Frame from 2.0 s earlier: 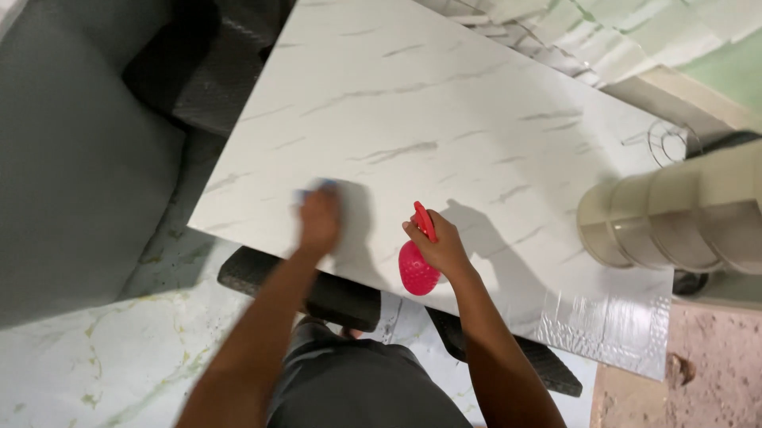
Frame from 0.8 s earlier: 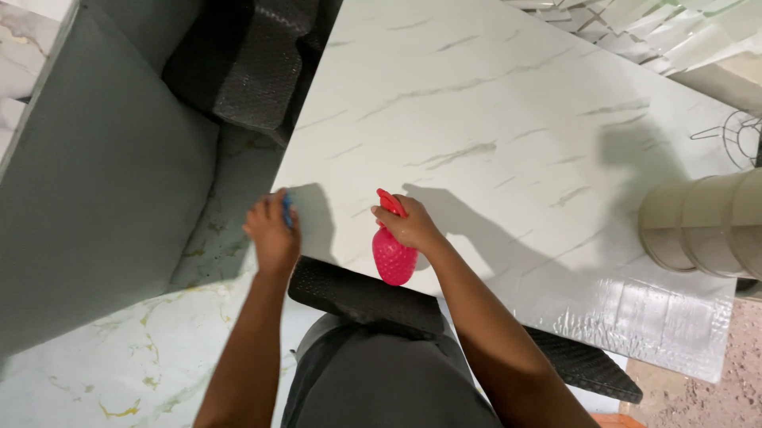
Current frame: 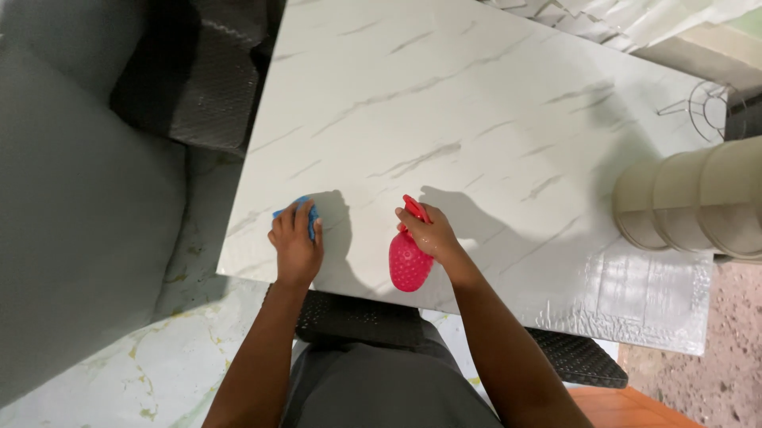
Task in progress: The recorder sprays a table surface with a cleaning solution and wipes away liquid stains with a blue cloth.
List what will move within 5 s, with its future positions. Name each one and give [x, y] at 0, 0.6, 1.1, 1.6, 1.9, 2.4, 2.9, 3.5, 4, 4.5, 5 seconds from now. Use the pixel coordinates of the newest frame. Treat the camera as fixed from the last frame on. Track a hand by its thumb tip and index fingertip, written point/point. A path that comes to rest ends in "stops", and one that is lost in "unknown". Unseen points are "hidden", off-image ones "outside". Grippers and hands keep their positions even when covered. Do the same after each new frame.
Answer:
blue cloth: [301, 214] [487, 202] [492, 118] [326, 180] [285, 196] [322, 170] [462, 173] [496, 168] [404, 182] [271, 190] [325, 225]
red spray bottle: [411, 252] [525, 252] [529, 232] [401, 211] [363, 221] [429, 248] [504, 292] [524, 278] [478, 278] [390, 266] [367, 271]
left hand: [319, 221]/[310, 202] [498, 246]/[505, 214] [516, 153]/[514, 119] [358, 206]/[342, 176] [319, 216]/[297, 187] [356, 195]/[341, 164] [476, 212]/[475, 176] [509, 202]/[512, 173] [426, 211]/[422, 181] [305, 209]/[293, 183] [317, 213]/[321, 210]
right hand: [399, 210]/[403, 219] [533, 217]/[537, 221] [534, 199]/[538, 203] [385, 181]/[393, 181] [339, 195]/[351, 193] [413, 215]/[423, 218] [505, 258]/[510, 262] [524, 244]/[526, 247] [468, 244]/[475, 245] [369, 235]/[381, 235] [344, 239]/[355, 233]

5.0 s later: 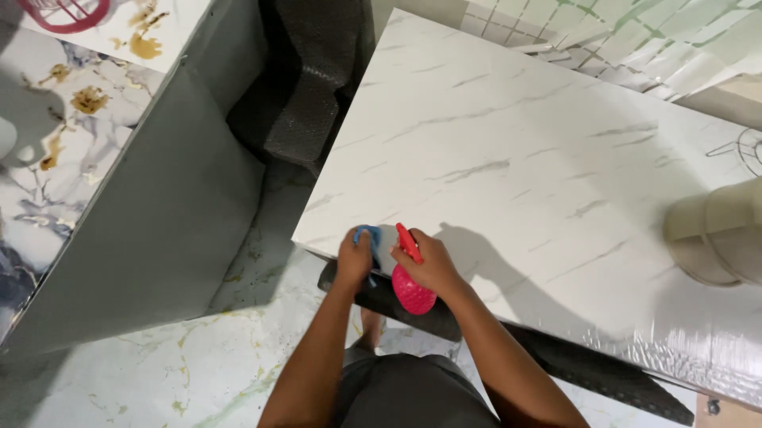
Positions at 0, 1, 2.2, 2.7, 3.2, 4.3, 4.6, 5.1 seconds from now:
blue cloth: [370, 244] [419, 322] outside outside outside outside outside outside
red spray bottle: [413, 279] [459, 393] outside outside outside outside stops
beige stacked food cover tower: [720, 234] [720, 234] [720, 234] [720, 234] [720, 234] [720, 234] outside outside
left hand: [364, 231]/[367, 230] [415, 294]/[423, 301] outside outside [743, 423]/outside outside outside outside
right hand: [393, 249]/[402, 245] [453, 335]/[470, 328] outside outside outside outside outside outside

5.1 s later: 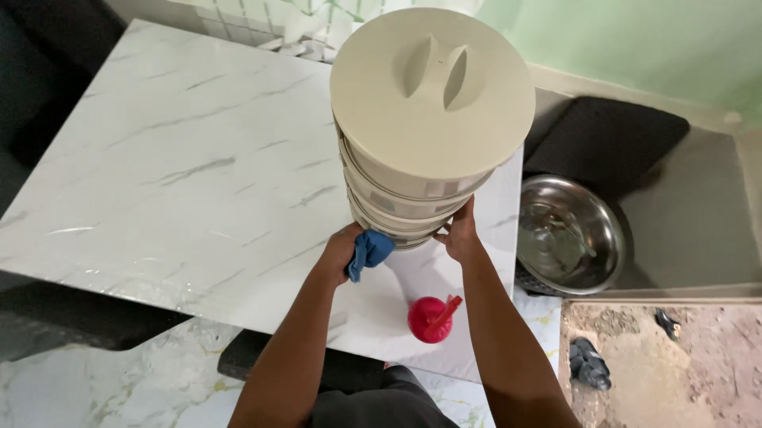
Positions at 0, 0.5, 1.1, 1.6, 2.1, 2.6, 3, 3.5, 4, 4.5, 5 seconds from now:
blue cloth: [370, 251] [344, 213] [328, 235] [332, 220] [344, 195] [347, 155] [339, 129] [330, 108] [344, 187] [353, 258] [307, 274]
beige stacked food cover tower: [423, 140] [397, 104] [396, 103] [411, 112] [413, 88] [403, 59] [384, 48] [375, 40] [310, 62] stops
left hand: [362, 223]/[374, 228] [327, 190]/[339, 181] [311, 210]/[320, 204] [319, 198]/[316, 183] [332, 173]/[328, 162] [334, 136]/[329, 125] [326, 109]/[319, 98] [318, 88]/[312, 76] [337, 167]/[341, 157] [351, 235]/[361, 230] [306, 248]/[321, 244]
right hand: [472, 192]/[452, 193] [441, 153]/[429, 163] [396, 196]/[394, 201] [392, 188]/[391, 190] [400, 157]/[393, 160] [397, 111]/[394, 125] [386, 76]/[387, 95] [377, 53]/[381, 77] [389, 163]/[384, 168] [367, 236]/[376, 231] [314, 261]/[335, 248]

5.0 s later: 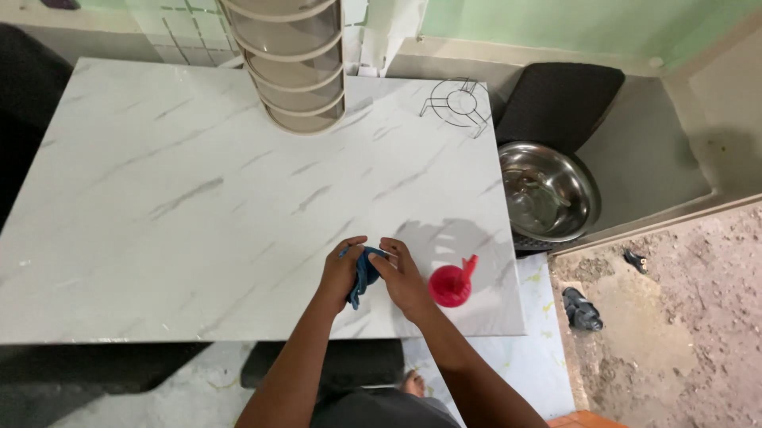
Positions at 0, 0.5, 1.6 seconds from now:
blue cloth: [364, 271] [369, 329] [456, 316]
left hand: [359, 247]/[368, 241] [355, 306]/[360, 296] [444, 297]/[445, 292]
right hand: [374, 256]/[382, 241] [389, 320]/[390, 297] [491, 302]/[481, 304]

